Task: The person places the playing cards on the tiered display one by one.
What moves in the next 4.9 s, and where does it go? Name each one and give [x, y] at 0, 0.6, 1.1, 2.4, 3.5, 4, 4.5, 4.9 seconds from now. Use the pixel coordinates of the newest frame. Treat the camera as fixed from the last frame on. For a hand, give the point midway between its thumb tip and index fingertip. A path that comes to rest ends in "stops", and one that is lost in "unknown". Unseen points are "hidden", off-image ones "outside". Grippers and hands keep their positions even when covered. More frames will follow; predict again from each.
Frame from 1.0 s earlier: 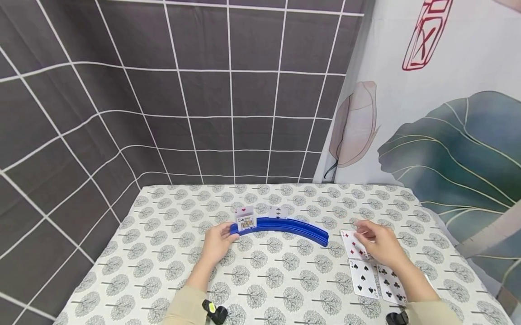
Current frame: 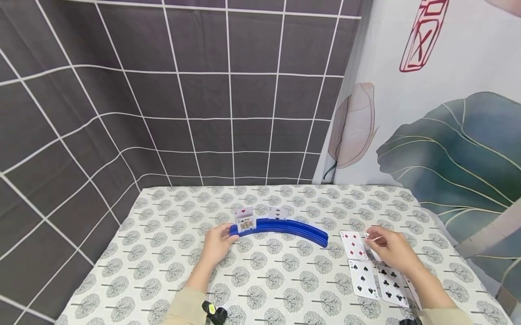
red hearts number card: [416, 293] [416, 293] [416, 293] [416, 293] [428, 297] [426, 294] [418, 271] [413, 259]
right hand: [370, 239] [377, 246] [383, 251] [408, 272] [420, 284] [422, 284] [417, 262] [418, 249]

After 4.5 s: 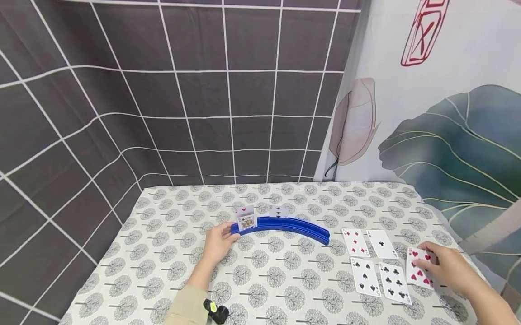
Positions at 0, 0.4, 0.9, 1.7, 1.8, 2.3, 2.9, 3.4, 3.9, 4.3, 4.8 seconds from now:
red hearts number card: [420, 268] [416, 256] [411, 245] [393, 237] [392, 237] [383, 234] [371, 229] [359, 226] [351, 225] [344, 223] [335, 221]
right hand: [420, 259] [421, 246] [417, 236] [400, 229] [398, 229] [388, 226] [375, 220] [364, 217] [355, 216] [348, 214] [339, 213]

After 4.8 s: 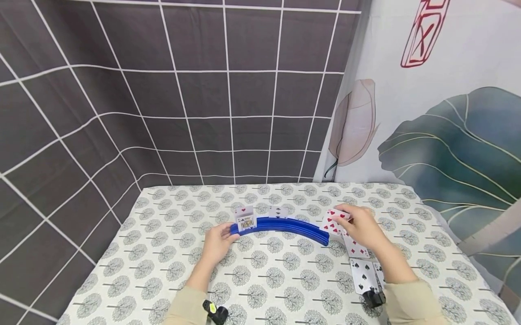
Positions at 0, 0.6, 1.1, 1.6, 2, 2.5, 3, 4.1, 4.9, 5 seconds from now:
red hearts number card: [335, 222] [325, 222] [317, 221] [311, 221] [304, 222] [299, 222] [294, 222] [283, 219] [279, 218] [279, 218]
right hand: [338, 214] [328, 214] [321, 215] [314, 216] [308, 218] [302, 218] [297, 218] [287, 219] [284, 217] [283, 217]

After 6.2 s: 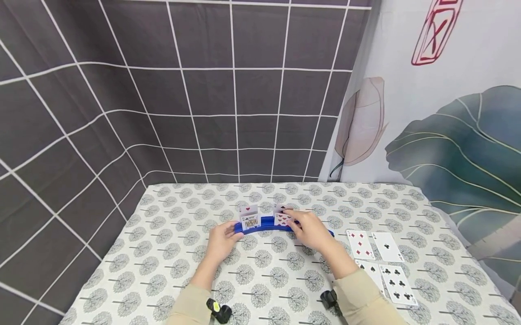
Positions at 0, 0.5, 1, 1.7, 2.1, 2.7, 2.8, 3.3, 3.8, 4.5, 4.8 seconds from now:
right hand: [288, 217] [296, 216] [305, 216] [322, 214] [330, 215] [337, 217] [338, 218] [341, 218] [346, 217] [353, 219] [356, 219]

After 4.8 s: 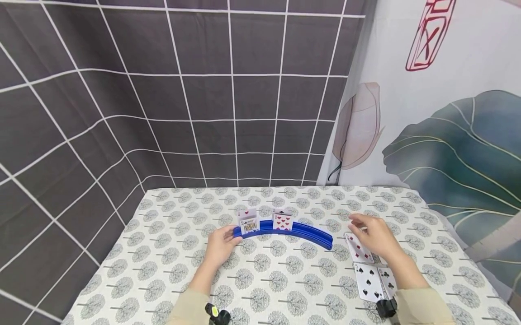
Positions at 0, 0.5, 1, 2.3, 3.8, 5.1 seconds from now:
ace of clubs card: [386, 249] [386, 249] [386, 249] [386, 249] [383, 248] [378, 227]
right hand: [354, 222] [359, 223] [362, 224] [369, 231] [391, 238] [392, 220]

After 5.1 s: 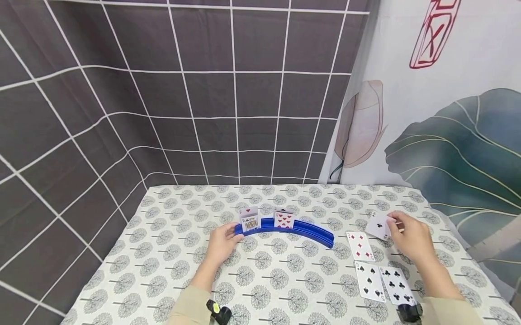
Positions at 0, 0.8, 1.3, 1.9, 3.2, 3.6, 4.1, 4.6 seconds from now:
ace of clubs card: [379, 226] [360, 221] [351, 218] [341, 217] [323, 213] [317, 212] [309, 212] [305, 215]
right hand: [394, 219] [373, 215] [364, 212] [352, 211] [334, 207] [328, 205] [319, 207] [314, 210]

